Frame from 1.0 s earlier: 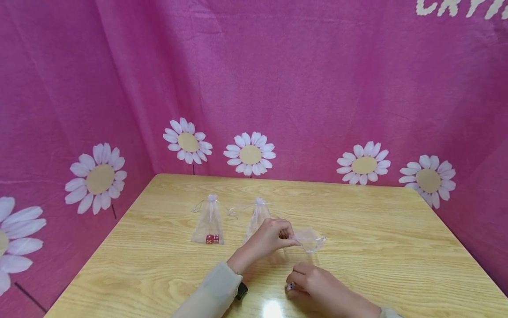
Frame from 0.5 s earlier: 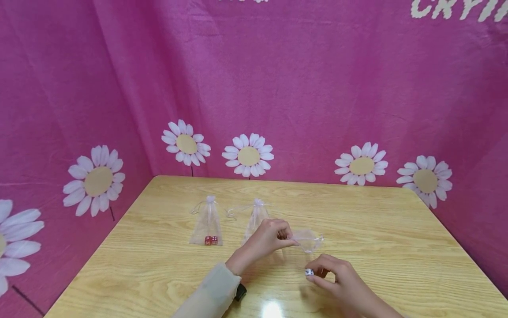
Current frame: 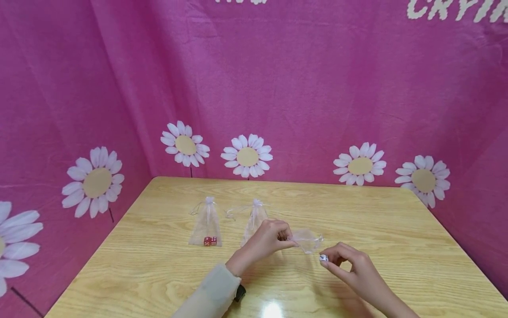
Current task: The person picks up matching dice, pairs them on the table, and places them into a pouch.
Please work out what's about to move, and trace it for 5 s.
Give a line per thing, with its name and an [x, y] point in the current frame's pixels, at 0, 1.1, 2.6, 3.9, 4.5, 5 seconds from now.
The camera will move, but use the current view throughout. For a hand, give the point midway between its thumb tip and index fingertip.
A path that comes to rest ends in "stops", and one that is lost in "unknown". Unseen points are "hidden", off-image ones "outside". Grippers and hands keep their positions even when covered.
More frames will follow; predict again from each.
pair of white dice: [323, 258] [313, 248] hidden [292, 253] [293, 257] [296, 252]
left hand: [295, 239] [299, 244] [294, 242] [285, 227] [280, 223] [277, 219]
right hand: [321, 255] [309, 243] [314, 250] [321, 238] [330, 235] [338, 231]

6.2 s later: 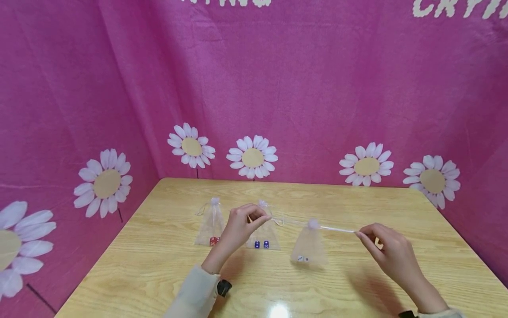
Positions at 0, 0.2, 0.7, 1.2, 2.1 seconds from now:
left hand: [272, 215] [272, 214] [276, 203] stops
right hand: [354, 231] [351, 233] [344, 221] [337, 222] [335, 225]

